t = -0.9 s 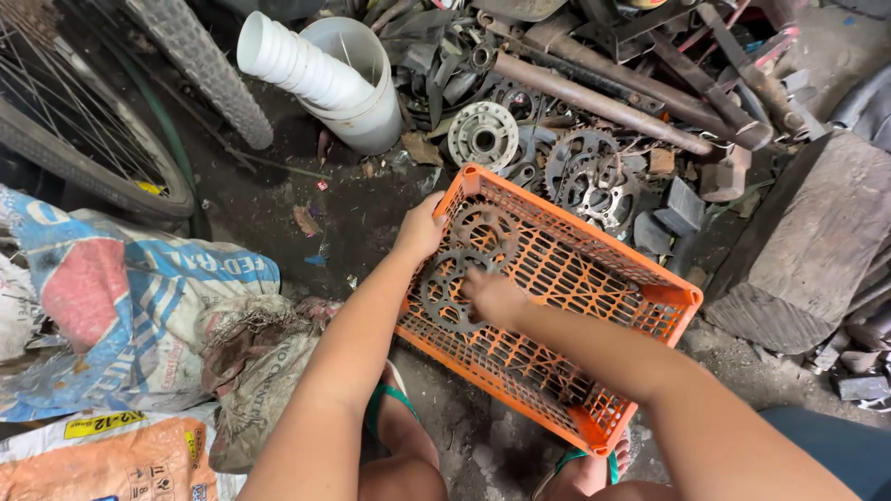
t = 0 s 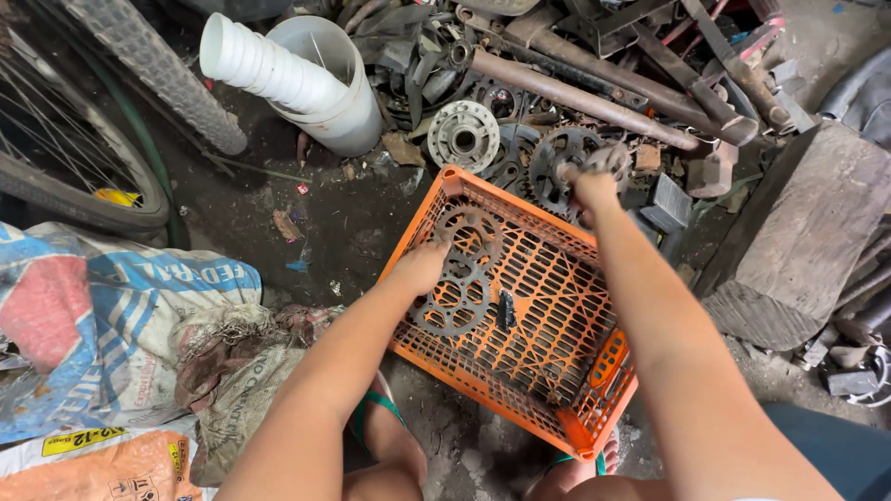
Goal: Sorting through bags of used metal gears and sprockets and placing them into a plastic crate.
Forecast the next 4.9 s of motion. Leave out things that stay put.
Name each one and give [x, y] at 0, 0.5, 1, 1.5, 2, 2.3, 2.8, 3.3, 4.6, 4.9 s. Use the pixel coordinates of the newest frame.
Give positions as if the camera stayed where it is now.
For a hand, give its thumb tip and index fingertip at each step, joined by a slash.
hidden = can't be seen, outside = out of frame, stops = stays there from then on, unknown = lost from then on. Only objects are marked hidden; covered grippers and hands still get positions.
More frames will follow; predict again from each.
orange plastic crate: [518, 309] [530, 329] [516, 338] stops
grey open-spoked sprocket: [450, 294] [447, 315] hidden hidden hidden hidden hidden hidden hidden hidden
dark steel sprocket: [601, 167] [563, 185] [460, 290] [457, 304] [440, 311] [440, 311] [440, 311] [440, 311] hidden hidden
dark grey steel sprocket: [565, 167] [565, 167] [565, 167] [565, 167] [557, 183] [561, 176] [582, 187] [623, 144] [453, 312] [454, 311]
left hand: [432, 261]/[447, 241] [456, 220]/[450, 201] [427, 291]/[417, 284] [438, 298]/[420, 300] [404, 264]/[409, 238] [402, 265]/[408, 242] [400, 266]/[406, 241] [412, 275]/[420, 251] [440, 285]/[445, 263] [447, 287]/[445, 254]
right hand: [565, 175]/[573, 184] [610, 159]/[585, 161] [493, 261]/[490, 268] [489, 277]/[497, 273] [546, 191]/[545, 186] [558, 197]/[559, 174] [555, 188]/[563, 198] [676, 139]/[657, 136] [452, 342]/[457, 320] [500, 252]/[513, 236]

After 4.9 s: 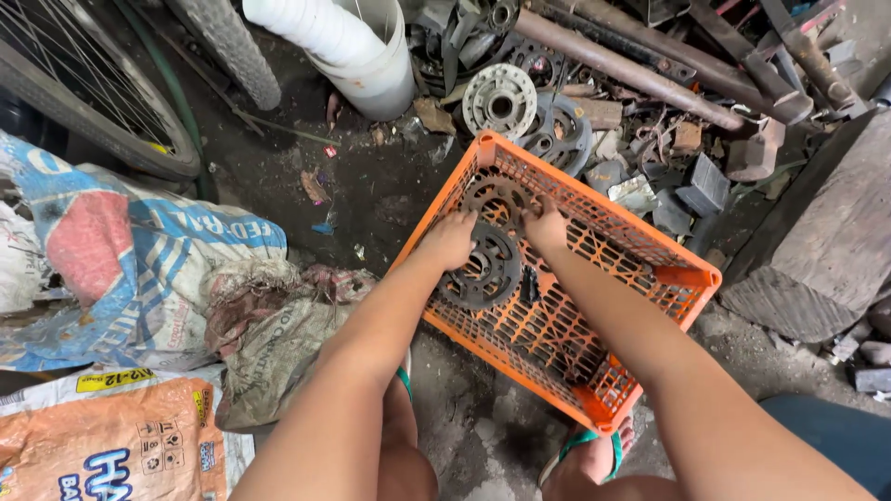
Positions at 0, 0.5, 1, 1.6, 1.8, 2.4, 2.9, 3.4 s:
orange plastic crate: [547, 278] [547, 278] [547, 278] [547, 278] [547, 278] [539, 293] [434, 230] [388, 271]
rusty brown sprocket: [496, 205] [498, 211] [518, 214] [519, 249] [475, 277] [384, 227] stops
dark grey steel sprocket: [477, 264] [478, 267] [475, 287] [463, 286] stops
left hand: [473, 240]/[473, 207] [475, 246]/[474, 215] [475, 261]/[475, 233] [446, 240]/[463, 217] [447, 230]/[461, 217] [420, 231]/[409, 234] [325, 186]/[314, 189] [332, 195]/[348, 168]
right hand: [528, 210]/[542, 195] [520, 210]/[526, 206] [536, 215]/[546, 209] [542, 234]/[544, 231] [492, 268]/[494, 268] [605, 215]/[608, 206] [510, 150]/[524, 145] [501, 186]/[510, 158]

